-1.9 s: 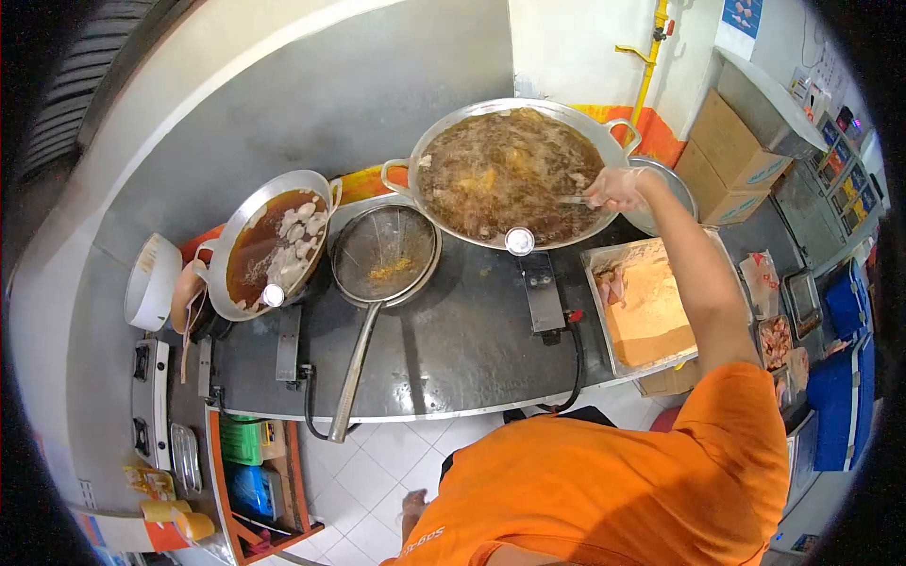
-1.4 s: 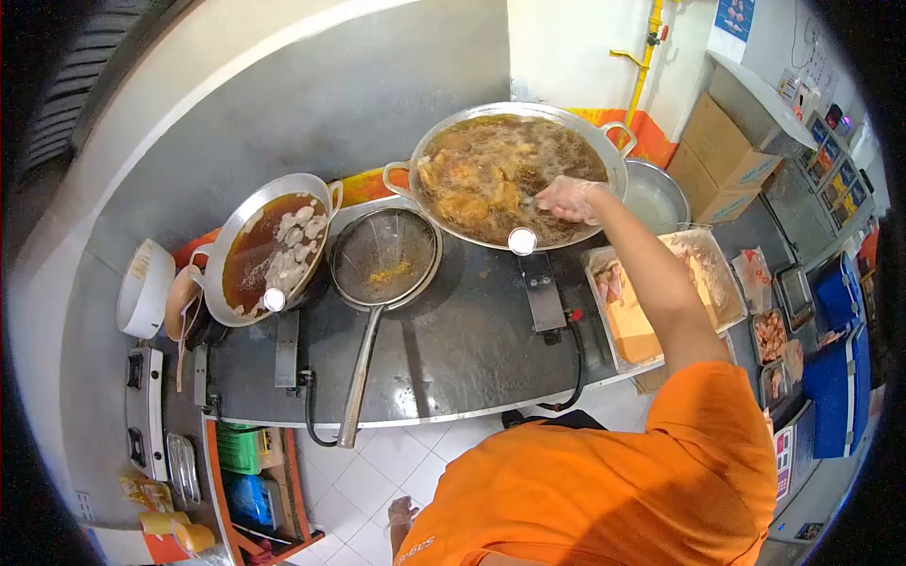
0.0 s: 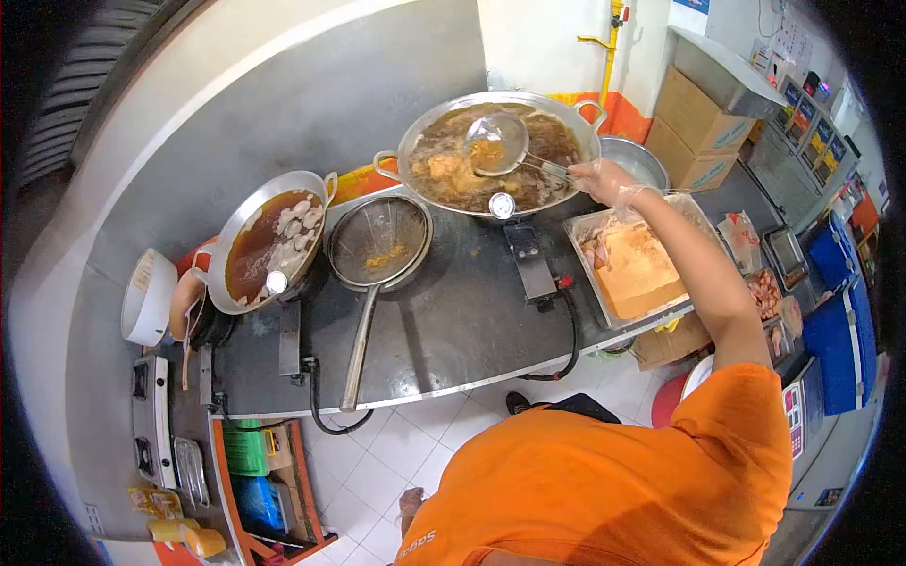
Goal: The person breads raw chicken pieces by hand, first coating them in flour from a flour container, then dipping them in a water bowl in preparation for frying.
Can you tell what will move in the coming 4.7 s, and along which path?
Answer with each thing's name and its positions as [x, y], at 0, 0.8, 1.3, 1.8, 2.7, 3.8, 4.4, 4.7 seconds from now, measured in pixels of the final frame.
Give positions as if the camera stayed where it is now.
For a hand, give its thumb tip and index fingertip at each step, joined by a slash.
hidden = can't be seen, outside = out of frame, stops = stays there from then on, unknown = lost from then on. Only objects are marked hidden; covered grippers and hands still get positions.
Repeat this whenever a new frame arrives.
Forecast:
metal mesh skimmer: [498, 144] [387, 236] [399, 239] [399, 239] hidden hidden hidden hidden
bunch of chicken pieces: hidden [667, 239] [667, 239] [676, 233] [658, 246] [654, 266] [643, 250] hidden
left hand: [430, 493]/[425, 485] [443, 503]/[441, 499] [468, 435]/[467, 431] [665, 251]/[642, 254] [651, 231]/[654, 238] [636, 235]/[631, 238] [637, 264]/[629, 261] [640, 235]/[633, 238]
right hand: [578, 185]/[570, 170] [430, 271]/[431, 266] [599, 302]/[565, 310] [690, 224]/[688, 223] [671, 224]/[668, 220] [657, 226]/[656, 234] [673, 245]/[664, 213] [663, 223]/[659, 226]

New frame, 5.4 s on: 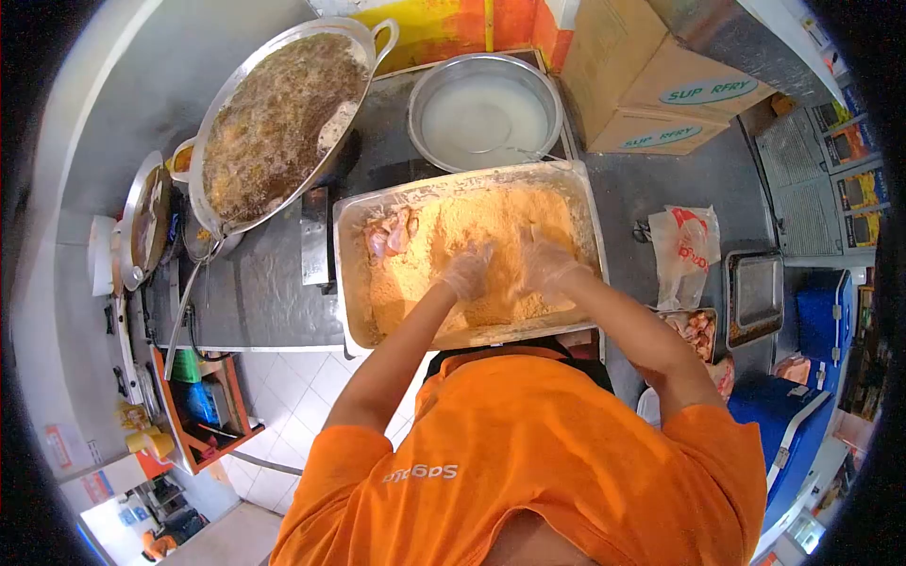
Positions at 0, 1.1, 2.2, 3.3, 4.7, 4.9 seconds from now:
left hand: [486, 277]/[490, 238] [484, 257]/[478, 230] [478, 263]/[480, 234] [501, 224]/[493, 210] [492, 244]/[489, 226] [497, 238]/[487, 223]
right hand: [525, 274]/[524, 219] [505, 248]/[509, 220] [520, 274]/[515, 248] [510, 216]/[525, 206] [513, 240]/[502, 212] [533, 237]/[511, 207]

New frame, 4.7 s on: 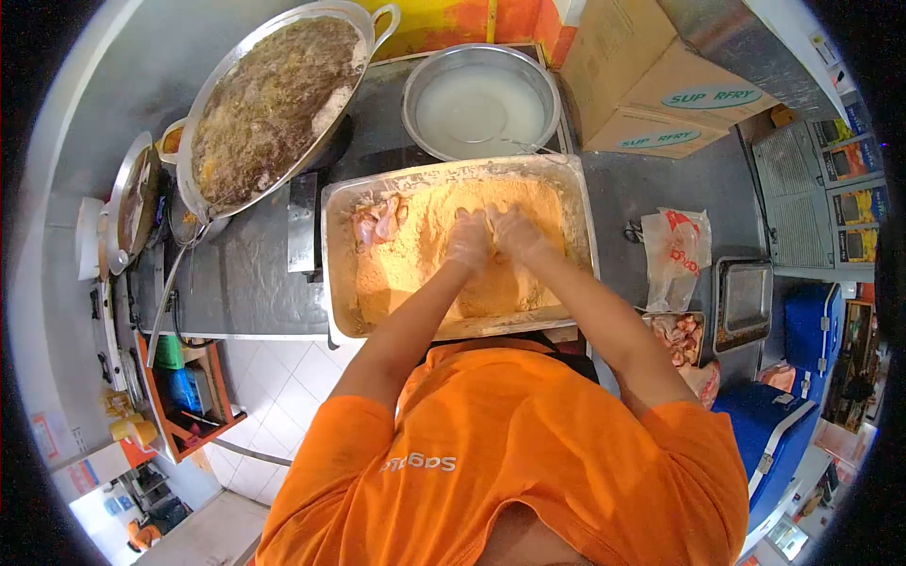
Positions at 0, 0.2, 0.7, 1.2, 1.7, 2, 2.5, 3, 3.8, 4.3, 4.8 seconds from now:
flour-coated chicken piece: hidden hidden hidden [514, 213] [490, 230] [494, 211] [467, 118] [477, 112] [477, 112] hidden hidden
flour-coated chicken piece: hidden hidden hidden hidden hidden hidden hidden [508, 214] [513, 177] [474, 109] [470, 116]
bunch of chicken pieces: hidden [499, 230] [497, 238] [486, 244] hidden hidden hidden hidden hidden hidden hidden
left hand: [482, 236]/[480, 218] [488, 230]/[478, 215] [487, 241]/[463, 218] [470, 239]/[471, 229] [477, 233]/[472, 224] [468, 236]/[456, 221] [480, 239]/[472, 229] [465, 216]/[463, 222] [480, 223]/[467, 207] [479, 238]/[471, 230] [473, 217]/[478, 216]
right hand: [505, 234]/[494, 205] [524, 232]/[504, 200] [543, 226]/[532, 202] [519, 220]/[513, 209] [487, 232]/[477, 214] [497, 214]/[488, 202] [470, 123]/[466, 116] [508, 209]/[510, 206] [511, 186]/[508, 182] [473, 108]/[471, 116] [509, 244]/[511, 237]

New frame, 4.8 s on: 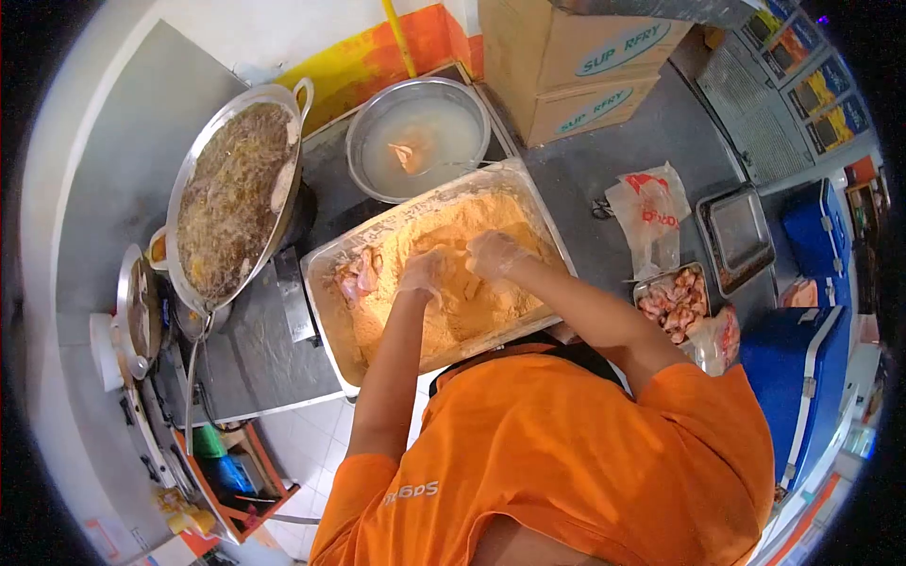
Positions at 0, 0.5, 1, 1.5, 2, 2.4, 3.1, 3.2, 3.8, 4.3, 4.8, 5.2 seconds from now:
flour-coated chicken piece: [474, 260] [503, 238] [488, 248] [503, 249] [485, 269] [468, 277] [403, 150] [397, 153] [405, 147] stops
flour-coated chicken piece: hidden hidden hidden hidden hidden hidden hidden hidden [472, 262] [487, 258] [523, 245] [523, 248]
left hand: [437, 247]/[443, 244] [480, 239]/[482, 229] [466, 246]/[458, 240] [481, 276]/[471, 264] [473, 281]/[470, 262] [454, 267]/[453, 266] [484, 276]/[478, 265] [473, 270]/[464, 266] [453, 268]/[449, 253] [455, 261]/[455, 256] [500, 271]/[500, 259] [482, 294]/[477, 284]
right hand: [479, 262]/[481, 254] [495, 243]/[499, 233] [498, 256]/[487, 237] [503, 251]/[502, 239] [487, 280]/[483, 267] [461, 290]/[464, 270] [412, 148]/[408, 143] [419, 165]/[415, 163] [472, 255]/[472, 255] [495, 258]/[486, 250] [520, 248]/[521, 239] [516, 256]/[520, 250]

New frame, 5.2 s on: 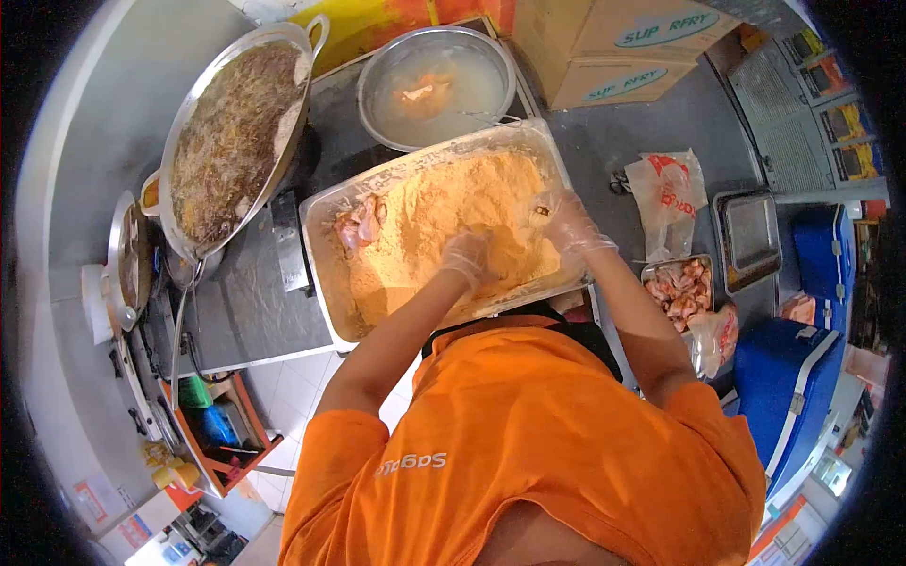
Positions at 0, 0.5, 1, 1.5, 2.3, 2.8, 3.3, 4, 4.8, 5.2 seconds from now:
small wire strainer with pale handle: [439, 105] [428, 101] [420, 98] [404, 91] [411, 95] [415, 97] [409, 92] [402, 94] [415, 84] [440, 93]
flour-coated chicken piece: [539, 212] [416, 86] [413, 81] hidden hidden hidden hidden hidden hidden hidden
flour-coated chicken piece: hidden hidden hidden [455, 180] [413, 144] [392, 96] hidden hidden hidden hidden
bunch of chicken pieces: hidden hidden hidden hidden hidden hidden [404, 95] [397, 92] [412, 84] [437, 90]
left hand: [489, 255]/[484, 244] [479, 221]/[470, 192] [487, 196]/[487, 183] [471, 185]/[465, 186] [430, 141]/[419, 147] [398, 90]/[387, 95] [480, 268]/[468, 237] [473, 260]/[461, 229] [484, 237]/[487, 210] [500, 239]/[499, 229]
right hand: [531, 219]/[536, 214] [418, 93]/[414, 86] [482, 117]/[483, 107] [470, 107]/[475, 97] [480, 109]/[477, 103] [478, 115]/[477, 111] [473, 111]/[472, 107] [467, 121]/[470, 114] [482, 118]/[490, 111] [511, 139]/[521, 137]

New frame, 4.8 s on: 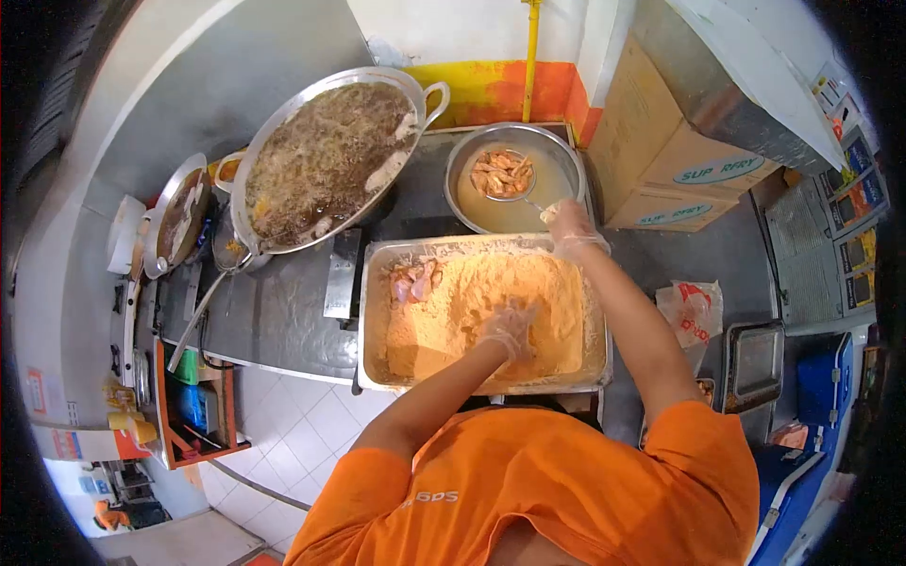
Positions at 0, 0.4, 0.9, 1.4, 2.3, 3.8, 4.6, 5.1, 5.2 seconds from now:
small wire strainer with pale handle: [504, 175] [525, 189] [548, 275] [552, 261] [502, 204] [502, 157] [498, 176] [528, 208] [528, 208]
bunch of chicken pieces: [501, 174] [524, 188] [544, 278] [529, 314] [529, 314] [538, 315] [537, 307] [542, 308] [534, 313]
left hand: [523, 326]/[532, 303] [535, 331]/[536, 322] [501, 319]/[501, 302] [496, 332]/[488, 327] [516, 300]/[515, 278] [536, 301]/[539, 288] [496, 309]/[489, 308] [509, 323]/[512, 315] [513, 290]/[520, 298]
right hand: [550, 222]/[557, 217] [572, 248]/[579, 247] [600, 324]/[608, 329] [614, 329]/[612, 324] [562, 218]/[568, 217] [550, 172]/[551, 169] [544, 201]/[548, 204] [545, 319]/[577, 294] [538, 299]/[573, 284]

